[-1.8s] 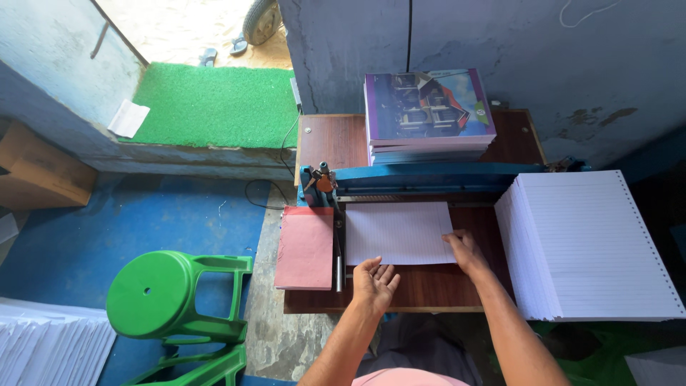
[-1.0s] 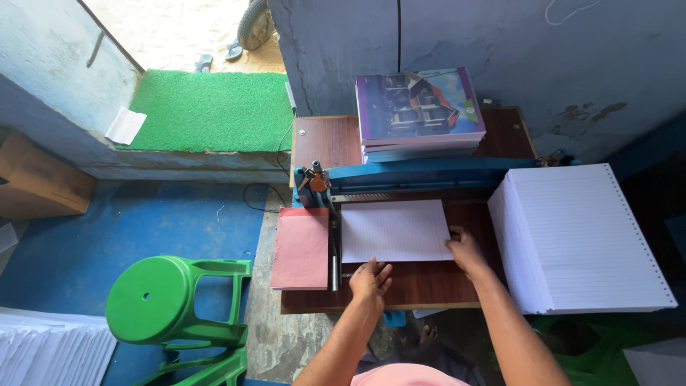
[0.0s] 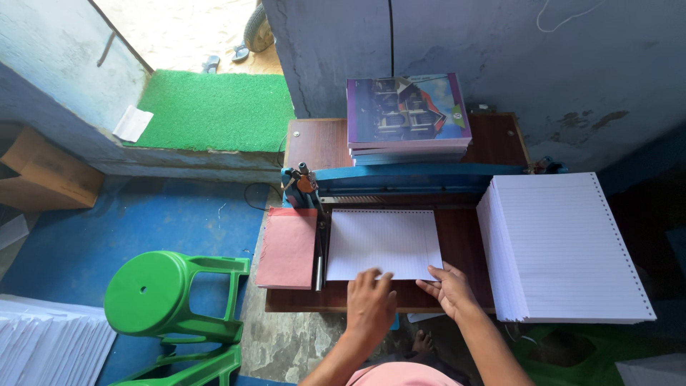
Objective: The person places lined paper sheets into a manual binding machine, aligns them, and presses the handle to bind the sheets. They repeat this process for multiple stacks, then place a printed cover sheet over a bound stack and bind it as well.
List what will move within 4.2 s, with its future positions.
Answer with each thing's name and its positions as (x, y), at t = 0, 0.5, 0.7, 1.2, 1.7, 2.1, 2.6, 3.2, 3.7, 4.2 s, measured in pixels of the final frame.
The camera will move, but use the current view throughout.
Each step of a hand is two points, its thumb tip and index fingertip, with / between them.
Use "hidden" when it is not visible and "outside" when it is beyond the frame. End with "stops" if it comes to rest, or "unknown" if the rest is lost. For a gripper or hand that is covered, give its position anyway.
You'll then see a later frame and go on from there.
lined sheets with teal cover: (384, 244) (387, 237) (389, 221) (404, 190) (504, 222) (562, 242) stops
left hand: (390, 293)/(385, 275) (392, 250)/(397, 243) (381, 227)/(391, 215) (364, 189)/(368, 184) (451, 206)/(452, 201) (507, 223)/(504, 221) (504, 223)/(495, 217) (506, 225)/(487, 205) (502, 228)/(482, 206) (529, 231)/(491, 214)
right hand: (431, 266)/(425, 263) (450, 244)/(430, 246) (459, 231)/(433, 231) (457, 226)/(452, 219) (561, 249)/(553, 242) (617, 273)/(614, 269) (612, 280)/(624, 265) (613, 282)/(620, 266) (612, 283)/(622, 271) (608, 233)/(600, 240)

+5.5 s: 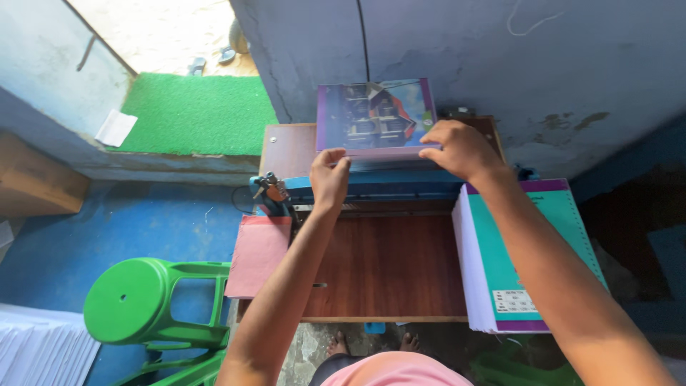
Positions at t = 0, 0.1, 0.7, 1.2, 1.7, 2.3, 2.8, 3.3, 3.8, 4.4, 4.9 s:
sheets with purple house-picture cover: (376, 116) (376, 117) (378, 118) (379, 117) (377, 113) (374, 123) (371, 182) (374, 242) (375, 248) (373, 245) (372, 243)
left hand: (347, 158)/(343, 152) (336, 154)/(328, 144) (331, 149)/(322, 140) (331, 148)/(323, 140) (337, 153)/(339, 131) (331, 127)/(335, 126) (317, 167)/(321, 161) (330, 235)/(332, 227) (327, 247)/(319, 226) (321, 241)/(325, 238) (321, 239)/(324, 237)
right hand: (421, 153)/(423, 141) (407, 152)/(409, 142) (397, 150)/(396, 147) (401, 148)/(396, 144) (403, 135)/(407, 141) (423, 141)/(420, 129) (435, 171)/(441, 164) (424, 234)/(428, 225) (436, 250)/(432, 233) (434, 241)/(431, 237) (442, 244)/(440, 239)

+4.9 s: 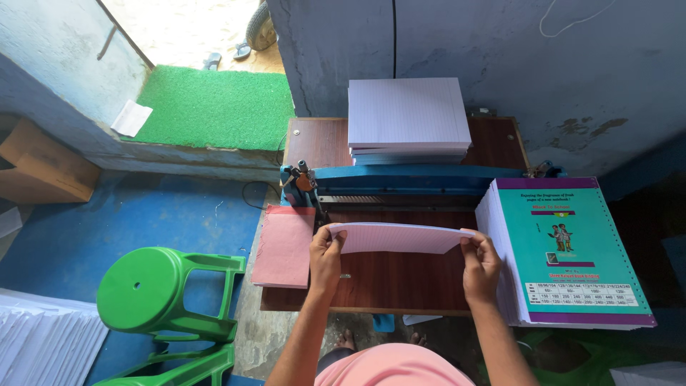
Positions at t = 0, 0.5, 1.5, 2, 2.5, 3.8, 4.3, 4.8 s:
sheets with purple house-picture cover: (397, 236) (400, 238) (392, 258) (396, 247) (393, 237) (382, 234) stops
left hand: (342, 231)/(346, 230) (340, 236)/(346, 231) (333, 284)/(346, 273) (339, 270)/(353, 259) (337, 251)/(346, 240) (362, 264)/(368, 264) (367, 262)/(368, 263) (370, 269)/(366, 268)
right hand: (464, 240)/(461, 236) (473, 243)/(462, 232) (453, 281)/(449, 271) (451, 272)/(452, 262) (446, 256)/(444, 248) (428, 230)/(427, 225) (428, 221)/(427, 218) (431, 219)/(429, 217)

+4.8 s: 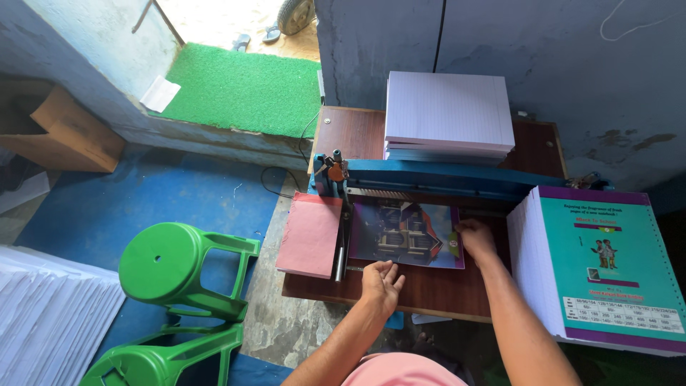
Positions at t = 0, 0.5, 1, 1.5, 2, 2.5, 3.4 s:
sheets with purple house-picture cover: (406, 232) (409, 234) (410, 236) (410, 237) (410, 237) (410, 237) (401, 247)
left hand: (388, 266)/(384, 264) (390, 269)/(384, 264) (392, 270)/(385, 264) (392, 272)/(385, 266) (390, 273)/(385, 267) (383, 260)/(390, 263) (373, 277)/(378, 281)
right hand: (455, 221)/(452, 219) (458, 221)/(453, 218) (458, 223)/(453, 219) (458, 225)/(456, 221) (459, 226)/(456, 221) (457, 226)/(455, 222) (451, 278)/(447, 274)

